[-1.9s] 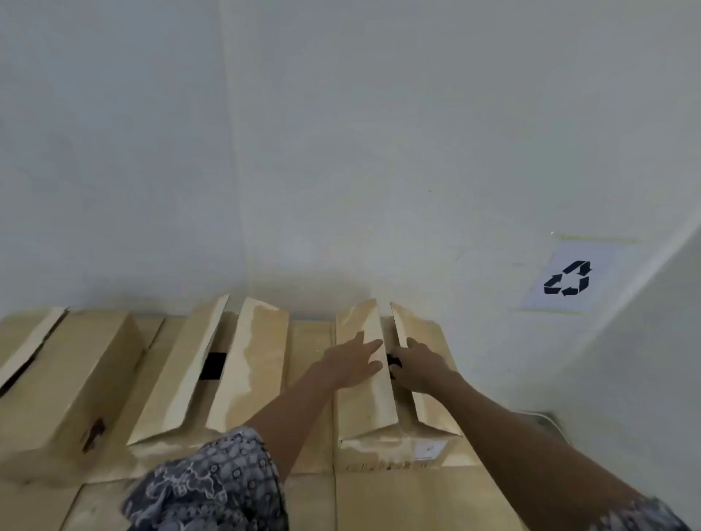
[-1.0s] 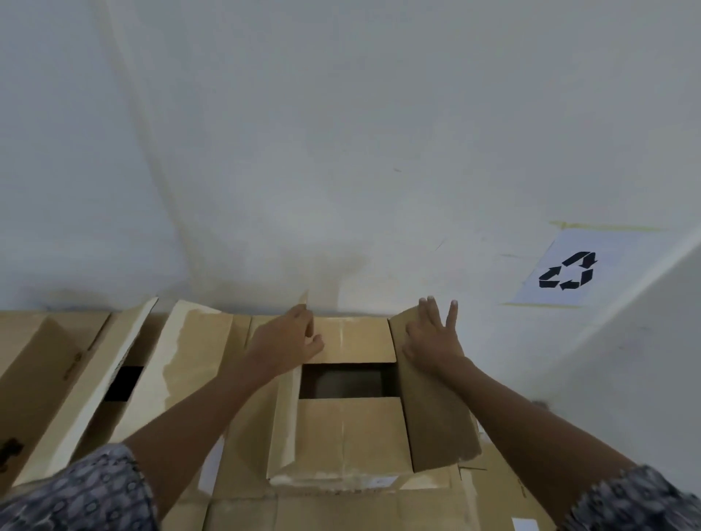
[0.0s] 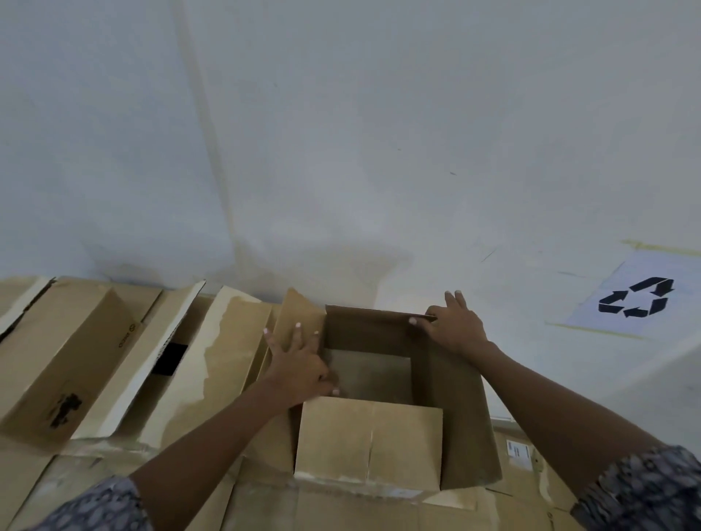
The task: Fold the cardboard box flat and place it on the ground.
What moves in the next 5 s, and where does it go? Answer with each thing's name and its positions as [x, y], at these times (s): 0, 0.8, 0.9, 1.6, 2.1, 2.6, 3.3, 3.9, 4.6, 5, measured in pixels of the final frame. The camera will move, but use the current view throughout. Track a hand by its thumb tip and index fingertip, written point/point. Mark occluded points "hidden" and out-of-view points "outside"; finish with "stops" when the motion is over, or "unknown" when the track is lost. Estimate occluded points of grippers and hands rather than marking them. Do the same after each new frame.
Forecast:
brown cardboard box with small white label: [375, 403] [380, 421] [381, 424] [390, 437] [383, 428] [388, 431] [388, 425] [383, 367] [399, 431] [393, 421]
left hand: [336, 387]/[318, 383] [348, 424]/[345, 343] [353, 421]/[346, 337] [340, 328]/[332, 292] [361, 299]/[357, 300] [372, 313]/[385, 316] [364, 316]/[371, 321] [341, 307]/[345, 298] [365, 417]/[374, 402] [371, 420]/[377, 383]
right hand: [413, 318]/[427, 317] [405, 334]/[410, 334] [407, 337]/[411, 338] [411, 337]/[413, 342] [337, 359]/[366, 353] [381, 371]/[383, 327] [387, 343]/[380, 296] [453, 277]/[458, 239] [464, 408]/[477, 379] [401, 399]/[417, 380]

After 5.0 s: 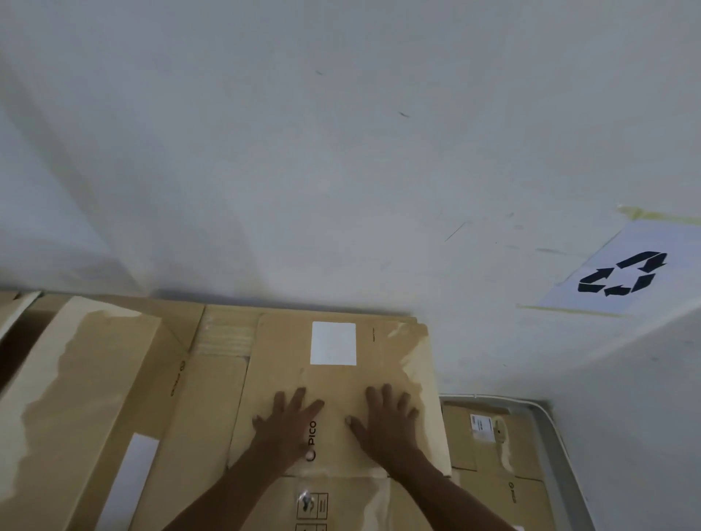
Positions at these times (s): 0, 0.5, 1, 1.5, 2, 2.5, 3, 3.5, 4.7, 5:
brown cardboard box with small white label: [337, 449] [342, 421] [348, 405] [346, 409] [346, 410] [342, 415] [341, 458] [337, 479] [336, 505] [339, 518]
left hand: [309, 451]/[318, 399] [316, 415]/[327, 348] [327, 406]/[332, 326] [326, 406]/[331, 326] [328, 407]/[331, 327] [327, 406]/[331, 326] [341, 458]/[321, 422] outside/[306, 497] outside outside
right hand: [348, 419]/[368, 390] [337, 384]/[363, 331] [359, 348]/[404, 318] [365, 350]/[395, 323] [366, 352]/[381, 315] [331, 383]/[356, 328] [328, 394]/[354, 347] [329, 505]/[346, 451] outside outside

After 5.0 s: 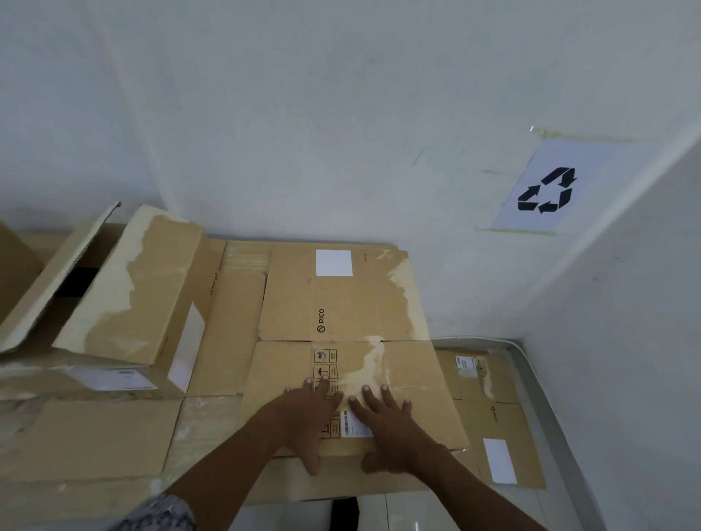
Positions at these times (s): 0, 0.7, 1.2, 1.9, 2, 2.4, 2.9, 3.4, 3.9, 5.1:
brown cardboard box with small white label: [345, 342] [344, 331] [362, 341] [539, 352] [558, 357] [594, 398] [550, 419] [506, 437] [493, 416] [483, 408]
left hand: [314, 468]/[339, 388] [313, 403]/[331, 365] [313, 406]/[342, 371] [515, 416]/[527, 382] [532, 411]/[543, 382] [561, 431]/[572, 409] [524, 458]/[533, 435] [493, 467]/[497, 449] [480, 458]/[488, 437] [483, 458]/[480, 442]
right hand: [363, 464]/[353, 392] [421, 396]/[381, 355] [452, 405]/[411, 367] [643, 415]/[602, 375] [656, 418]/[618, 378] [656, 451]/[632, 413] [597, 462]/[578, 434] [545, 472]/[526, 451] [529, 454]/[514, 437] [507, 457]/[501, 442]

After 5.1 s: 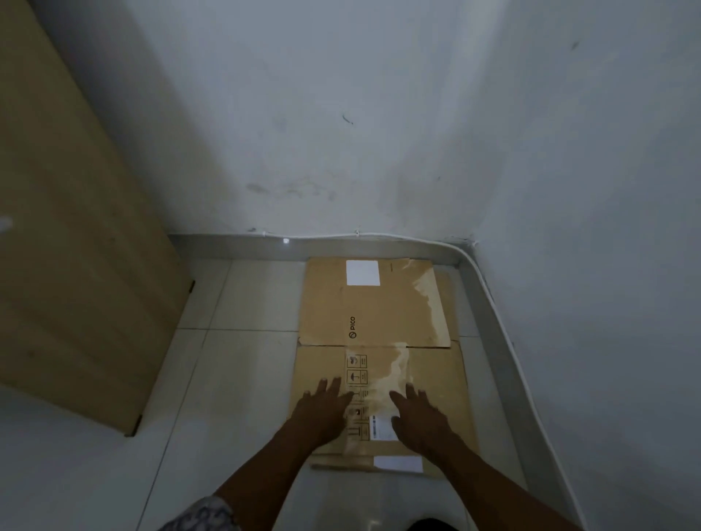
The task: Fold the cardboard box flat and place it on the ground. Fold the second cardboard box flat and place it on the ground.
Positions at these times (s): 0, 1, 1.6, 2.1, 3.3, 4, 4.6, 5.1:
left hand: [341, 416]/[348, 388] outside unknown
right hand: [394, 417]/[394, 391] outside/[245, 30] unknown

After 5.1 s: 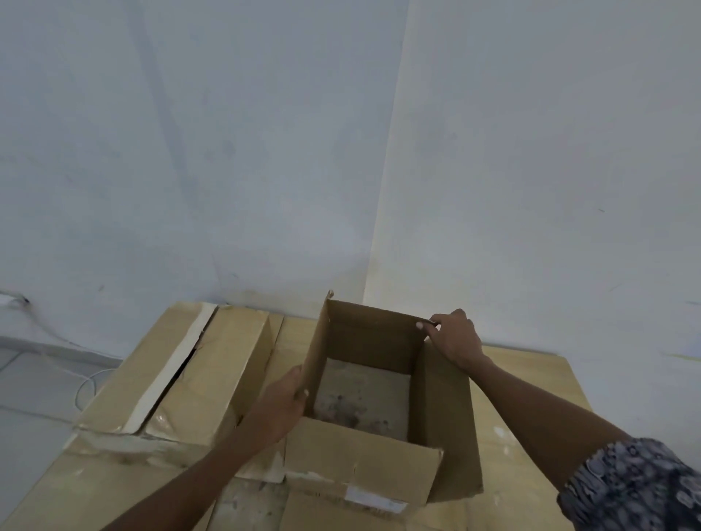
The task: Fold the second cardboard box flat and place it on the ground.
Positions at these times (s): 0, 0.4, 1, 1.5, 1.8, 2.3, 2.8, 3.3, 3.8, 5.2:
brown cardboard box with large white label: [372, 411] [400, 424] [412, 431] [402, 446] [416, 451] [427, 405] [452, 455] [445, 454] [440, 431] [442, 420]
left hand: [308, 391]/[310, 370] [363, 362]/[367, 354] [397, 339]/[424, 351] [380, 344]/[405, 354] [388, 356]/[402, 363] [402, 357]/[413, 356] [437, 433]/[443, 419] [438, 442]/[440, 400] [439, 405]/[434, 365] [441, 391]/[425, 340]
right hand: [420, 324]/[428, 331] [421, 342]/[430, 360] [399, 363]/[401, 360] [391, 400]/[406, 350] [419, 381]/[421, 331] [503, 349]/[501, 304] [536, 431]/[541, 407] [461, 426]/[471, 396] [444, 402]/[455, 358] [461, 370]/[500, 347]

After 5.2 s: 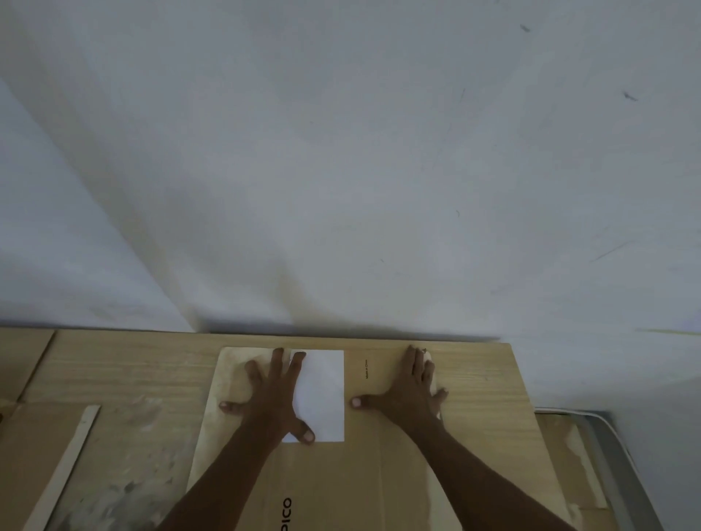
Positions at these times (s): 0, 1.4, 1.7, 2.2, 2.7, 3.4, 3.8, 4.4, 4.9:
brown cardboard box with large white label: [329, 465] outside outside outside outside outside outside outside outside
left hand: [316, 442]/[301, 350] outside outside outside outside outside outside outside outside
right hand: [348, 405]/[416, 348] outside outside outside outside outside outside outside outside

